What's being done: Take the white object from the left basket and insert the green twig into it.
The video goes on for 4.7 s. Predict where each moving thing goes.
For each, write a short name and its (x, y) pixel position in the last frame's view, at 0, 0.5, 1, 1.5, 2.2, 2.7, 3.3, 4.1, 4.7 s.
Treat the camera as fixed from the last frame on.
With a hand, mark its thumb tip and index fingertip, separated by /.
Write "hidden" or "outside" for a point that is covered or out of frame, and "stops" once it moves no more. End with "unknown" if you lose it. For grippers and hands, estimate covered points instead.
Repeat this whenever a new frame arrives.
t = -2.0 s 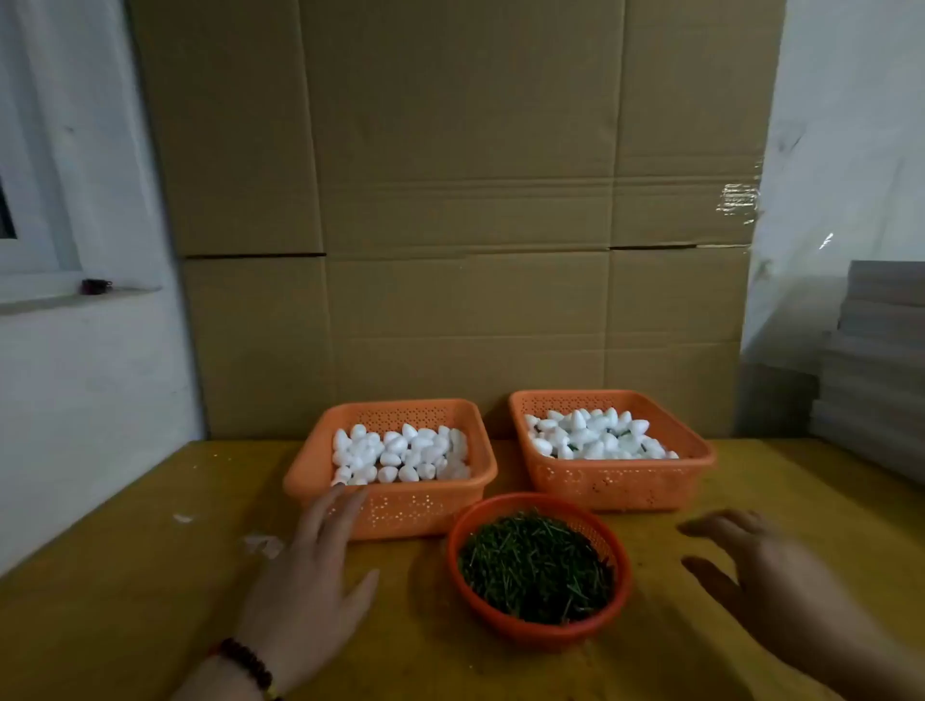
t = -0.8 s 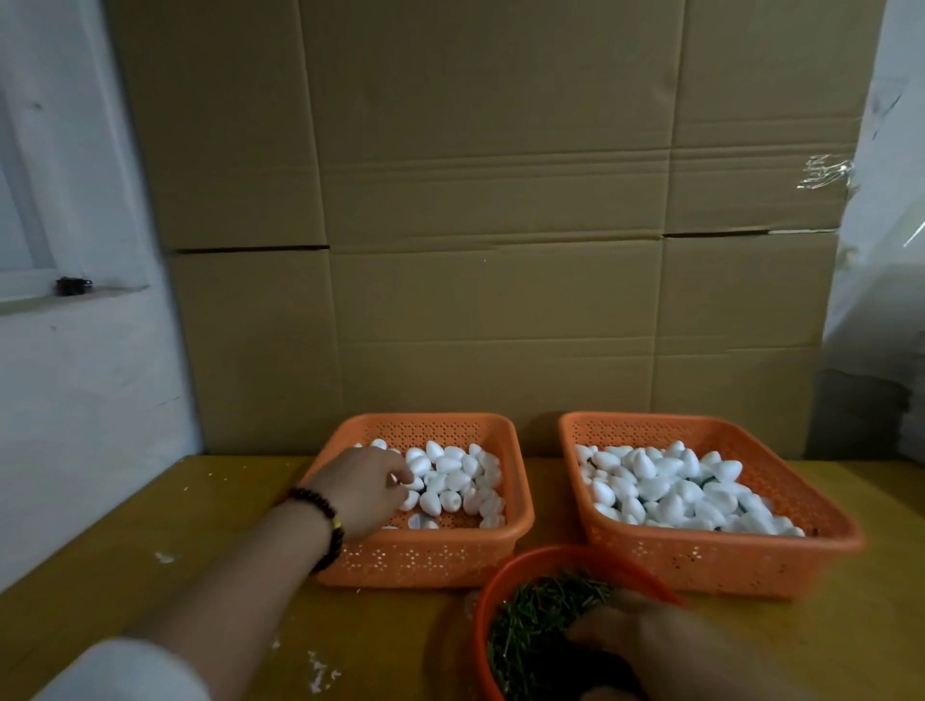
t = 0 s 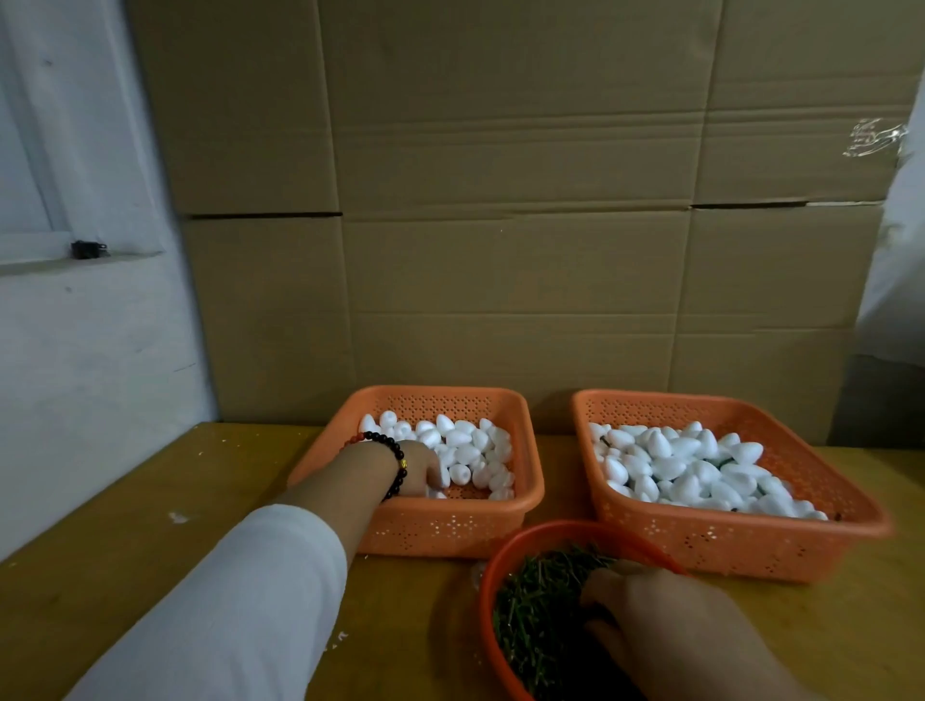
white foam bud: hidden hidden hidden hidden (491, 485) (549, 485) (543, 527) (554, 539) (560, 540)
green twig: hidden hidden hidden hidden hidden hidden (596, 524) (584, 542) (588, 544)
left hand: (434, 496)/(439, 484) (444, 505)/(457, 507) unknown

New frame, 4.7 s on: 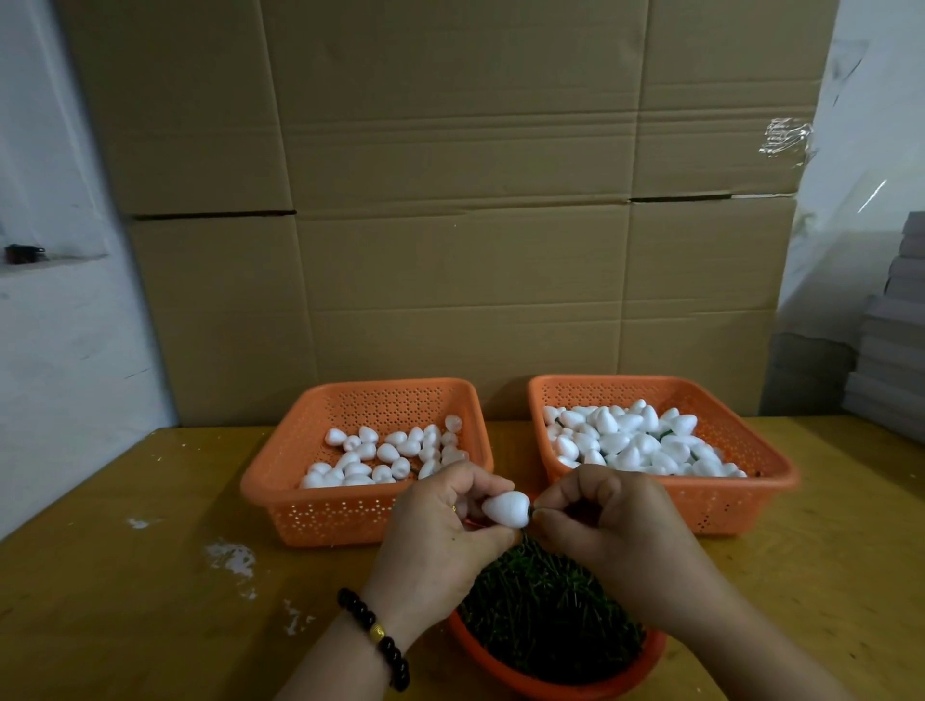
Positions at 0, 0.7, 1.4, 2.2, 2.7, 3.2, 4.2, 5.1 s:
white foam bud: (507, 509) (454, 454) (497, 474) (502, 475) (515, 483) (493, 471) (515, 476) (519, 479)
green twig: (532, 510) (538, 495) (539, 501) (532, 496) (537, 492) (528, 489) (540, 483) (543, 485)
left hand: (520, 530)/(520, 492) (475, 477)/(461, 430) (515, 508)/(503, 464) (513, 499)/(507, 461) (513, 482)/(530, 462) (491, 462)/(519, 450) (522, 485)/(543, 467) (524, 488)/(539, 467)
right hand: (533, 518)/(536, 522) (542, 509)/(548, 515) (544, 516)/(546, 516) (541, 508)/(537, 496) (540, 502)/(538, 503) (539, 496)/(536, 491) stops

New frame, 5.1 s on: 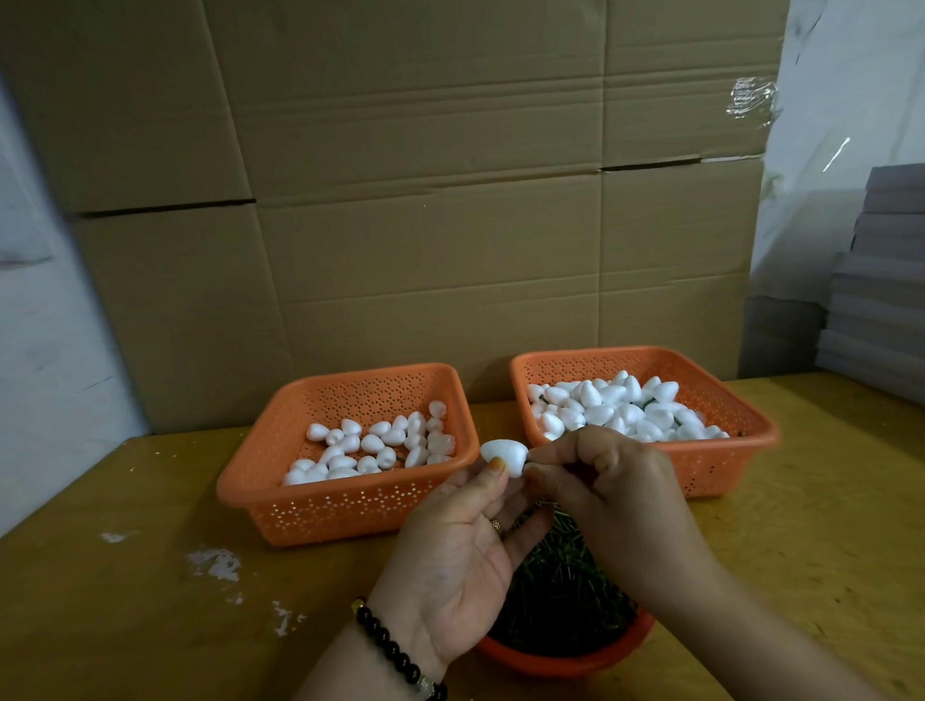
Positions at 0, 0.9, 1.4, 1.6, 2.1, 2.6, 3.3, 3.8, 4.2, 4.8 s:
white foam bud: (504, 457) (501, 457) (512, 472) (568, 425) hidden hidden hidden hidden hidden hidden
white foam bud: hidden hidden hidden hidden hidden hidden hidden (422, 418) (467, 472) (493, 478)
left hand: (510, 466)/(525, 443) (503, 465)/(525, 447) (525, 481)/(537, 459) (508, 469)/(490, 446) (484, 458)/(481, 438) (427, 450)/(438, 440) (422, 456)/(413, 411) (428, 426)/(435, 410) (477, 508)/(476, 461) (504, 499)/(493, 463)
right hand: (529, 469)/(525, 466) (518, 493)/(523, 450) (507, 490)/(509, 463) (564, 437)/(567, 417) (568, 484)/(558, 451) (533, 619)/(507, 529) (534, 565)/(516, 541) (529, 548)/(510, 519) (533, 542)/(522, 532) (538, 505)/(545, 503)

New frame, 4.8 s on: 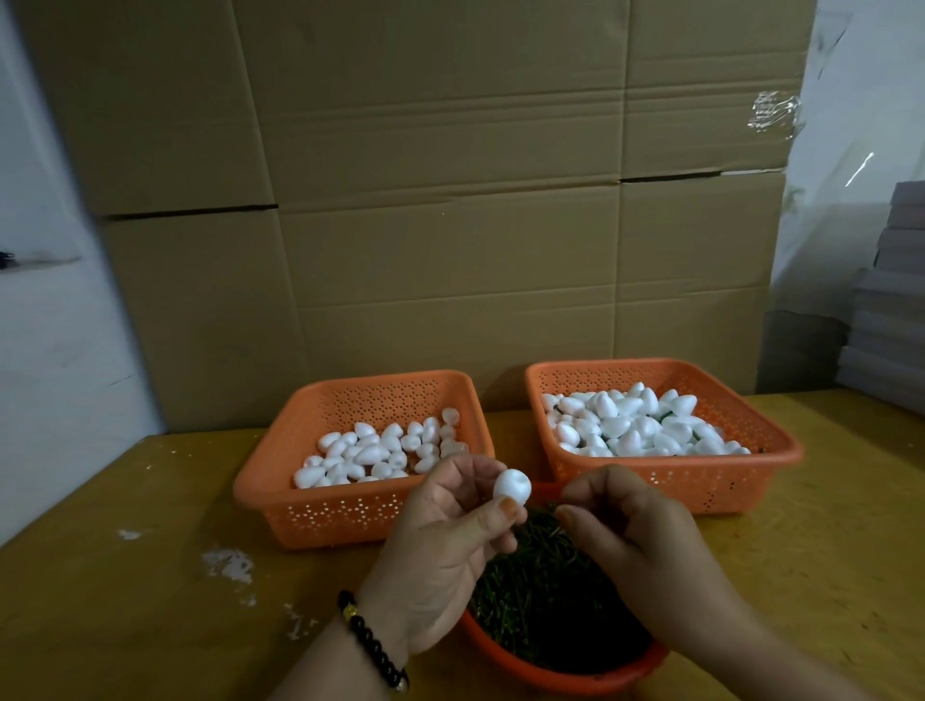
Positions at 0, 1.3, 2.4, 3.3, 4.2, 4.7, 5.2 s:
white foam bud: (512, 487) (504, 484) (512, 484) (529, 494) (530, 497) (522, 486) (522, 487)
green twig: (546, 507) (558, 499) (548, 497) (557, 508) (557, 507) (553, 502) (540, 477)
left hand: (523, 509)/(511, 472) (516, 500)/(507, 464) (521, 496)/(527, 467) (538, 508)/(541, 476) (538, 510)/(541, 480) (526, 495)/(528, 467) (529, 490)/(548, 486)
right hand: (556, 516)/(564, 515) (576, 508)/(577, 501) (564, 521)/(560, 504) (563, 527)/(562, 513) (564, 521)/(559, 515) (569, 521)/(577, 495) (567, 526)/(575, 493)

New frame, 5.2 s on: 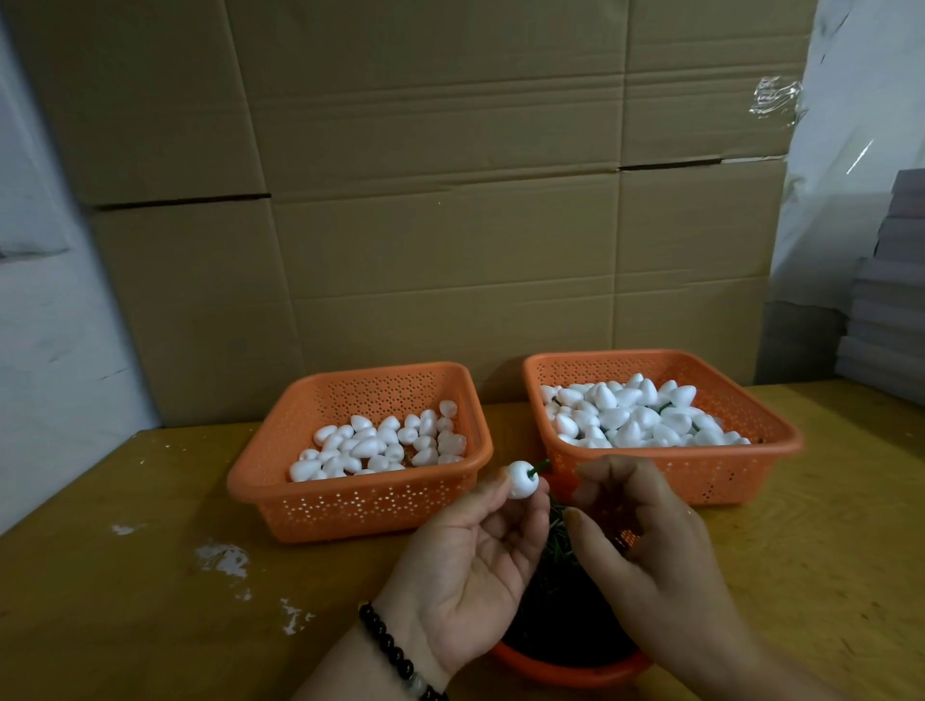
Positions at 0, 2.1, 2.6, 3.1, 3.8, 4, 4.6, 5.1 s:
white foam bud: hidden hidden hidden (414, 414) (502, 444) (529, 464) (509, 463) (514, 456)
right hand: (566, 518)/(575, 484) (533, 652)/(502, 553) (534, 606)/(522, 578) (552, 595)/(549, 581) (539, 580)/(542, 572) (541, 587)/(542, 582) (532, 579)/(540, 582) (518, 586)/(541, 588)

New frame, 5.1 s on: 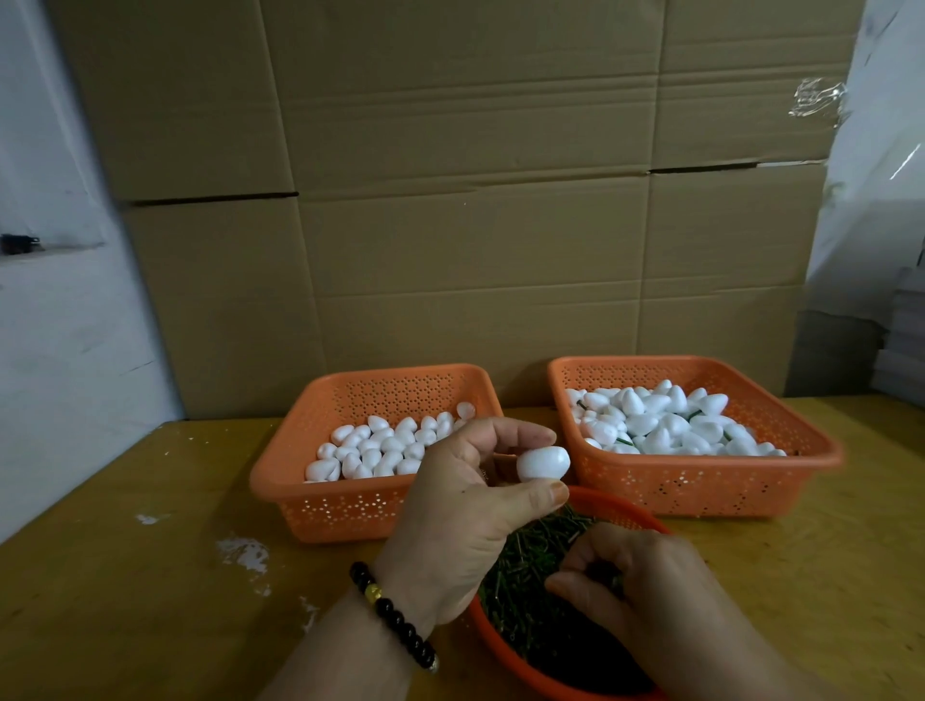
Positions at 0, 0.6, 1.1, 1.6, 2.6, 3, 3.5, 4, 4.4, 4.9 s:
white foam bud: (543, 464) (537, 449) (522, 442) (532, 466) (564, 493) (566, 495) (567, 497) (573, 426) hidden hidden
green twig: hidden hidden hidden (582, 482) (591, 501) (594, 504) (593, 504) hidden hidden hidden
left hand: (571, 501)/(565, 442) (530, 448)/(550, 423) (513, 427)/(539, 433) (543, 474)/(552, 455) (579, 512)/(580, 479) (583, 518)/(582, 480) (584, 521)/(579, 482) (579, 428)/(566, 418) (621, 414)/(603, 412) (490, 388)/(493, 391)
right hand: (542, 597)/(567, 601) (562, 569)/(535, 551) (563, 573)/(563, 568) (604, 506)/(610, 482) (596, 517)/(594, 501) (595, 506)/(594, 504) (593, 517)/(592, 506) (582, 562)/(596, 560) (545, 627)/(552, 619) (540, 628)/(526, 575)

